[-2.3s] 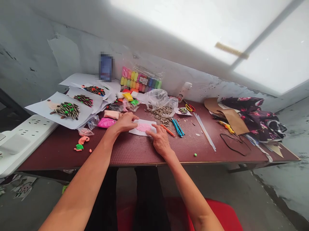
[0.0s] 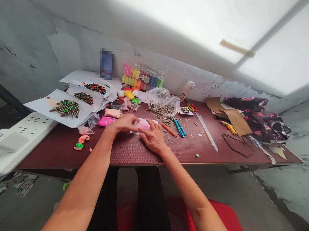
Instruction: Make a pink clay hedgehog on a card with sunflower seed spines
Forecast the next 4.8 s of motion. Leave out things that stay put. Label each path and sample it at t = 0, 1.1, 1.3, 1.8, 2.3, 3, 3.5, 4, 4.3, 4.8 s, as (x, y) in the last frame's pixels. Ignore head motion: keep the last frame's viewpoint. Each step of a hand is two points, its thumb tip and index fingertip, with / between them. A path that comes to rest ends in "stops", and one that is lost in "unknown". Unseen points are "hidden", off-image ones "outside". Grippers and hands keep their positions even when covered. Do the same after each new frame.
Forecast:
right hand: (141, 134)/(138, 129) (142, 132)/(141, 126) (144, 131)/(144, 125) (143, 132)/(141, 128) (154, 128)/(151, 121) (146, 126)/(145, 123) (153, 127)/(146, 123) (150, 126)/(145, 125) stops

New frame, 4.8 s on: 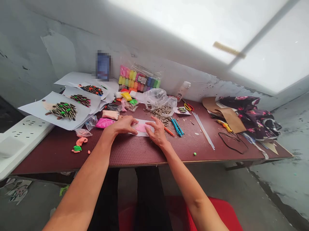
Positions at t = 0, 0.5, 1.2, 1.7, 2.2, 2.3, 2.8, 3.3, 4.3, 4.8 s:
left hand: (136, 133)/(137, 123) (136, 133)/(137, 123) (136, 133)/(137, 123) (137, 133)/(137, 124) (137, 133)/(138, 125) (137, 133)/(137, 126) (137, 133)/(137, 123) (138, 127)/(138, 121) (140, 110)/(141, 112) (143, 128)/(144, 117)
right hand: (146, 127)/(145, 124) (142, 129)/(144, 128) (143, 128)/(147, 124) (147, 130)/(139, 131) (146, 131)/(137, 132) (145, 131)/(137, 132) (155, 130)/(147, 128) (148, 127)/(149, 125) (147, 123)/(150, 115) (142, 129)/(147, 118)

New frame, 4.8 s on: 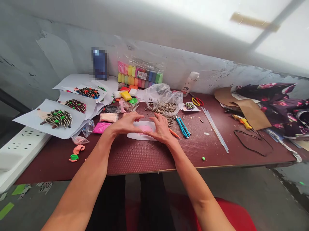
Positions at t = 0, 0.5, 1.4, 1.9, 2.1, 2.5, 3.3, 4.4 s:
left hand: (143, 131)/(145, 117) (145, 138)/(146, 123) (144, 139)/(144, 128) (145, 138)/(145, 127) (145, 138)/(145, 128) (144, 138)/(144, 128) (144, 137)/(146, 124) (135, 122)/(139, 122)
right hand: (142, 132)/(148, 118) (143, 131)/(148, 117) (144, 130)/(151, 114) (145, 132)/(152, 113) (146, 130)/(153, 113) (147, 129)/(154, 113) (161, 121)/(154, 118) (151, 128)/(143, 128)

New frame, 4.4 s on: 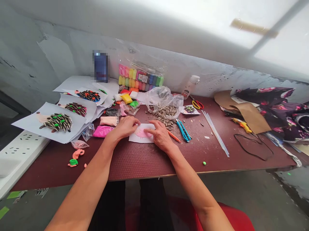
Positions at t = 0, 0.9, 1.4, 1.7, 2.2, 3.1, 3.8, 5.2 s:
right hand: (151, 132)/(143, 131) (153, 130)/(145, 128) (152, 131)/(145, 130) (153, 130)/(145, 128) (153, 130)/(145, 127) (154, 130)/(146, 126) (148, 136)/(145, 131) (140, 141)/(138, 134)

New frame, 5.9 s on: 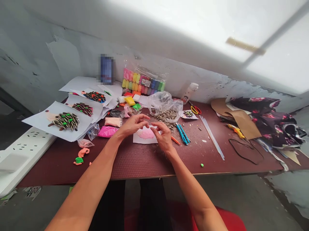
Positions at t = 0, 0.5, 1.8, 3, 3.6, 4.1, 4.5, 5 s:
left hand: (148, 123)/(150, 120) (150, 122)/(147, 128) (143, 118)/(143, 121) (138, 122)/(140, 124) (137, 123)/(140, 125) (138, 122)/(140, 124) (139, 121)/(141, 124) (144, 122)/(150, 121)
right hand: (151, 127)/(149, 125) (148, 123)/(146, 125) (145, 132)/(144, 133) (144, 136)/(142, 135) (145, 137)/(140, 137) (146, 136)/(142, 137) (150, 135)/(144, 132) (150, 127)/(148, 127)

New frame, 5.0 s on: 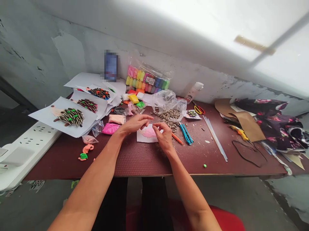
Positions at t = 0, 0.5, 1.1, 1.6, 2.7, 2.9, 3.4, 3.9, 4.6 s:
left hand: (148, 121)/(154, 120) (152, 121)/(155, 121) (147, 114)/(149, 118) (147, 115)/(148, 118) (143, 121)/(145, 121) stops
right hand: (154, 125)/(152, 126) (150, 123)/(148, 125) (151, 129)/(149, 131) (148, 129)/(147, 130) (148, 131)/(146, 131) (148, 130)/(146, 130) (149, 130)/(146, 131) (147, 131)/(145, 132) (149, 134)/(145, 135)

